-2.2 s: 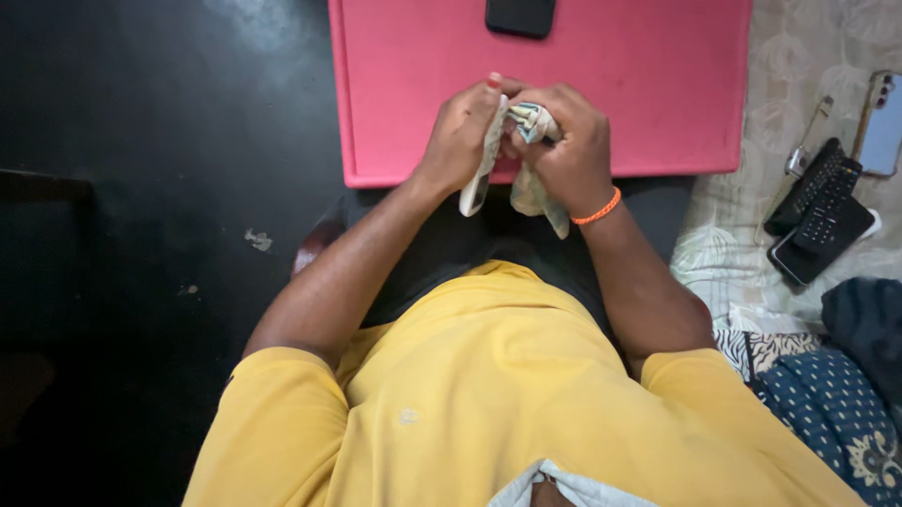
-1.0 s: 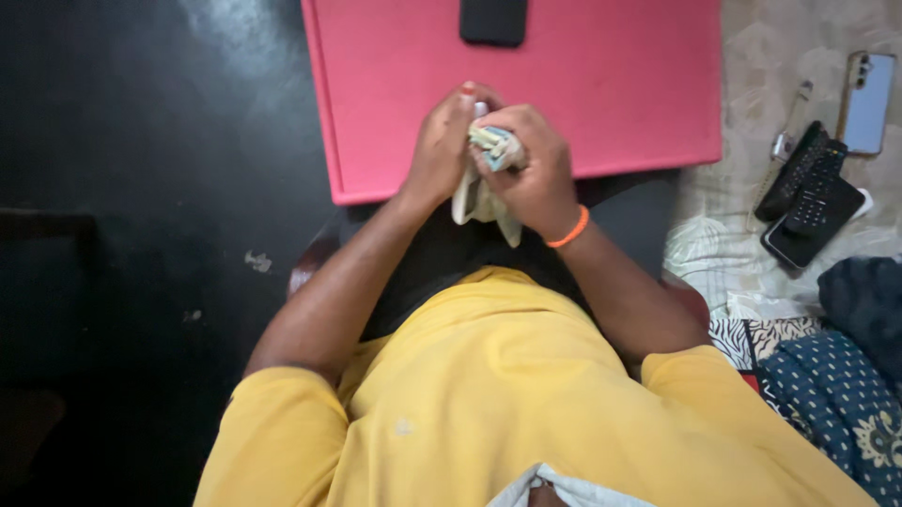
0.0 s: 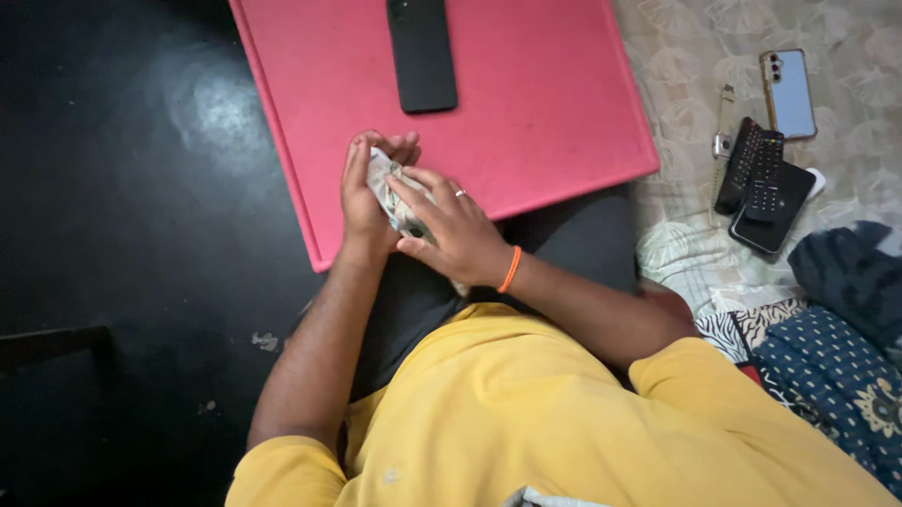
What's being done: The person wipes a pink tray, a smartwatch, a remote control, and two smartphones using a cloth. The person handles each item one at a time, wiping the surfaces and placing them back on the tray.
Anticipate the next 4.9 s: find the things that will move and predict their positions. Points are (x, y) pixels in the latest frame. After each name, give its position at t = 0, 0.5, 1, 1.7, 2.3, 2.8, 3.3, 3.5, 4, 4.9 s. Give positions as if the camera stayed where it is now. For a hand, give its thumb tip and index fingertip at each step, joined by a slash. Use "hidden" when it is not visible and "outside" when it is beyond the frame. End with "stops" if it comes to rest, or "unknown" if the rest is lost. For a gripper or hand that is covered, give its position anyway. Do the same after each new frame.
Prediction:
patterned cleaning cloth: (409, 208) (454, 258) (414, 248) (406, 184) (443, 193) (466, 194) (467, 201) (459, 198) (446, 200) (438, 177)
white remote control: (385, 183) (356, 187) (354, 187) (329, 180) (568, 109) (645, 111) (700, 112) stops
purple smartphone: (423, 52) (423, 52) (423, 52) (423, 52) (423, 52) (423, 52) (423, 52) (423, 52) (416, 67) (320, 123)
black phone case: (423, 52) (423, 52) (423, 52) (423, 52) (423, 52) (423, 52) (423, 52) (423, 52) (416, 67) (320, 123)
left hand: (359, 140)/(376, 138) (289, 133)/(315, 142) (298, 138)/(327, 149) (239, 151)/(285, 111) (455, 198)/(425, 144) (484, 204)/(470, 163) (487, 209)/(470, 168) (479, 204)/(450, 135) (402, 139)/(341, 84) (290, 110)/(321, 103)
right hand: (399, 244)/(391, 173) (452, 231)/(431, 187) (407, 233)/(388, 180) (401, 235)/(389, 146) (577, 124)/(575, 104) (677, 134)/(681, 128) unknown

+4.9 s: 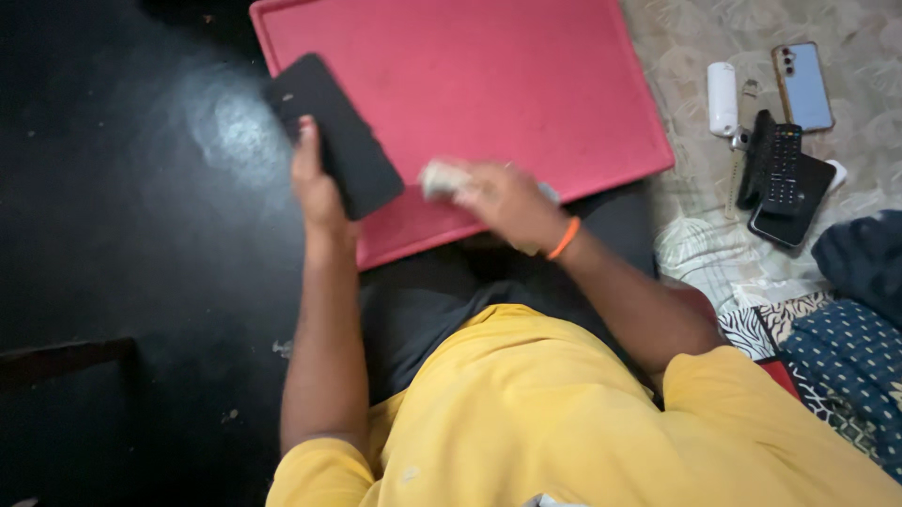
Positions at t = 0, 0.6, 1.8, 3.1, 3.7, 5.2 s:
patterned cleaning cloth: (451, 180) (414, 190) (552, 138) stops
purple smartphone: (335, 135) (367, 148) (414, 162) (414, 171) (430, 180) (432, 160)
black phone case: (335, 135) (370, 148) (423, 161) (424, 164) (432, 173) (447, 193)
left hand: (306, 124)/(335, 115) (352, 145)/(389, 136) (431, 160)/(421, 140) (431, 160)/(420, 147) (435, 164)/(426, 149) (394, 175)/(452, 170)
right hand: (461, 195)/(445, 160) (423, 214)/(415, 152) (425, 136)/(439, 106) (389, 157)/(381, 106) (395, 158)/(393, 115) (424, 199)/(448, 161)

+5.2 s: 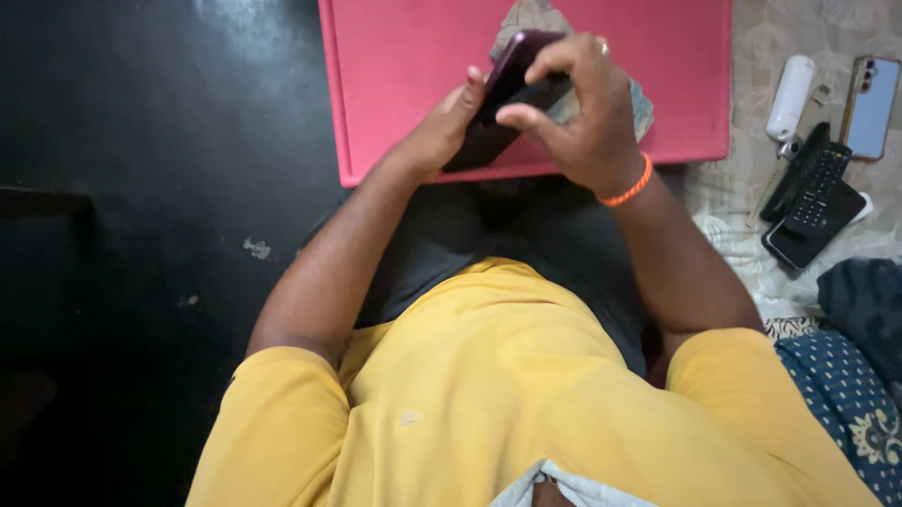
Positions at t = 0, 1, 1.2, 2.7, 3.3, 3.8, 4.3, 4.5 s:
patterned cleaning cloth: (564, 85) (553, 75) (556, 70) (500, 81) (520, 42) (517, 112) (534, 118) (532, 113)
purple smartphone: (514, 73) (462, 85) (463, 87) (477, 93) (494, 141) (514, 128) (510, 128) (505, 137)
black phone case: (505, 120) (673, 32) stops
left hand: (463, 80)/(516, 95) (406, 32)/(489, 38) (409, 34)/(486, 34) (449, 59)/(481, 79) (492, 91)/(483, 114) (534, 147)/(517, 123) (515, 125)/(505, 114) (507, 119)/(502, 116)
right hand: (499, 115)/(542, 77) (558, 108)/(583, 43) (556, 81)/(571, 30) (504, 106)/(480, 47) (515, 68)/(513, 4) (517, 134)/(501, 80) (522, 150)/(502, 102) (521, 144)/(505, 82)

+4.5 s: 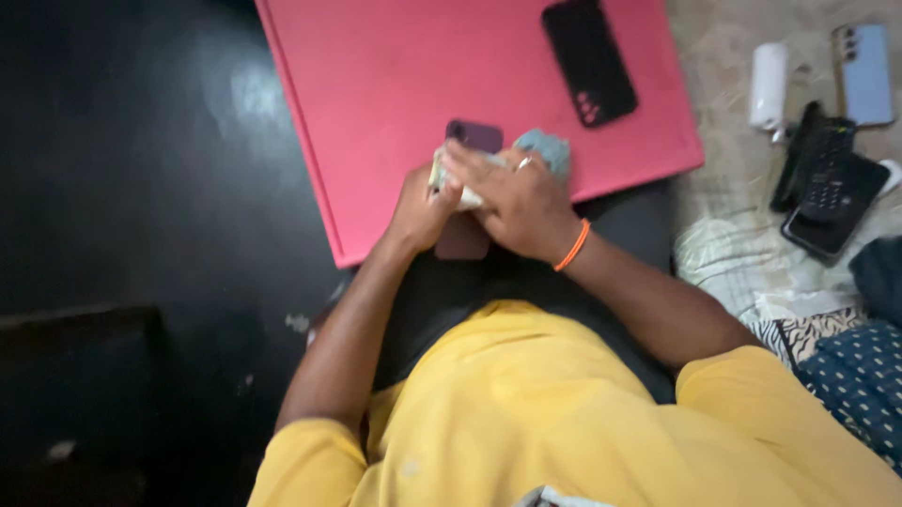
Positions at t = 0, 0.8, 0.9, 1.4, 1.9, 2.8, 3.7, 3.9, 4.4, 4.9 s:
patterned cleaning cloth: (472, 176) (465, 172) (461, 179) (485, 157) (515, 184) (481, 166) (475, 160) (480, 165) (513, 128) (536, 160)
purple smartphone: (467, 194) (459, 194) (459, 187) (476, 219) (477, 169) (461, 192) (458, 191) (457, 194) (465, 188) (467, 183)
left hand: (458, 182)/(465, 175) (419, 164)/(459, 166) (433, 164)/(457, 169) (487, 200)/(477, 178) (437, 159)/(470, 167) (441, 154)/(456, 171) (437, 152)/(451, 168) (437, 152)/(451, 170) (443, 149)/(452, 175) (446, 154)/(454, 179)
right hand: (474, 201)/(442, 157) (470, 192)/(449, 152) (468, 196)/(438, 157) (483, 174)/(467, 130) (488, 229)/(457, 201) (482, 177)/(459, 143) (472, 176)/(454, 130) (459, 208)/(457, 147) (467, 139)/(468, 106) (467, 199)/(465, 180)

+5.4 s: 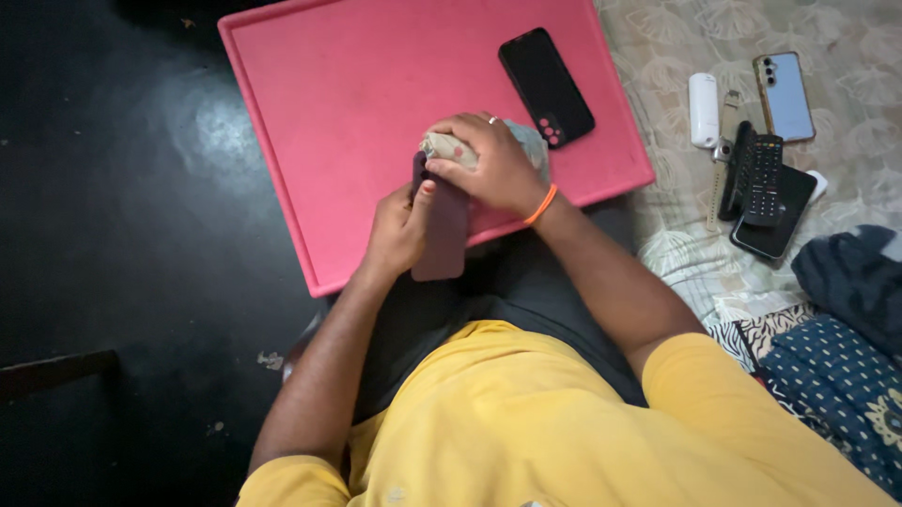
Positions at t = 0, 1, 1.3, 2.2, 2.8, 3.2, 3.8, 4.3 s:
patterned cleaning cloth: (458, 146) (447, 147) (454, 172) (458, 176) (431, 192) (381, 191) (416, 141) (443, 145)
purple smartphone: (441, 218) (424, 212) (400, 194) (378, 192) (381, 192) (386, 211) (401, 196) (386, 198)
left hand: (430, 184)/(432, 200) (405, 180)/(418, 201) (367, 166)/(391, 182) (324, 167)/(383, 144) (318, 169)/(388, 159) (324, 182)/(359, 152) (341, 187)/(341, 161) (320, 177)/(355, 144)
right hand: (431, 163)/(433, 134) (423, 148)/(428, 129) (407, 182)/(419, 138) (396, 193)/(396, 160) (388, 224)/(367, 197) (372, 210)/(352, 184) (357, 157)/(356, 141) (345, 168)/(339, 144)

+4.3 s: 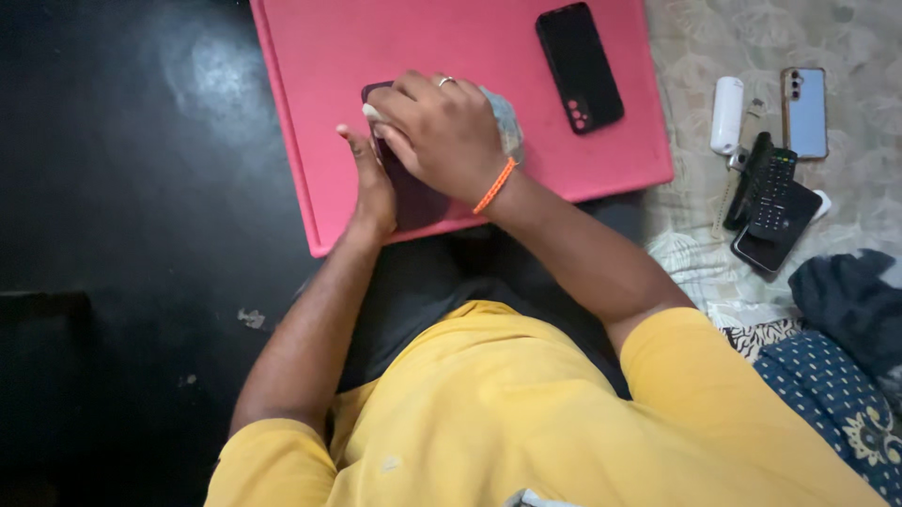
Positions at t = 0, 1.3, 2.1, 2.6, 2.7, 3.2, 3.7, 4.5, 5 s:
patterned cleaning cloth: (486, 120) (474, 180) (484, 199) (486, 187) (486, 191) (494, 188) (486, 190) (493, 177) (493, 158)
purple smartphone: (406, 169) (396, 137) (396, 154) (384, 152) (382, 159) (395, 172) (396, 170) (442, 172) (452, 201)
left hand: (342, 137)/(379, 108) (360, 112)/(405, 97) (394, 124)/(389, 119) (389, 139)/(392, 126) (375, 140)/(388, 128) (353, 142)/(404, 129) (359, 141)/(414, 132) (383, 116)/(457, 108) (431, 136)/(466, 146)
right hand: (379, 131)/(376, 104) (401, 214)/(398, 191) (431, 242)/(425, 225) (411, 231)/(410, 207) (414, 243)/(415, 222) (435, 245)/(434, 236) (407, 261)/(410, 251) (491, 186)/(491, 158) (507, 146)/(494, 128)

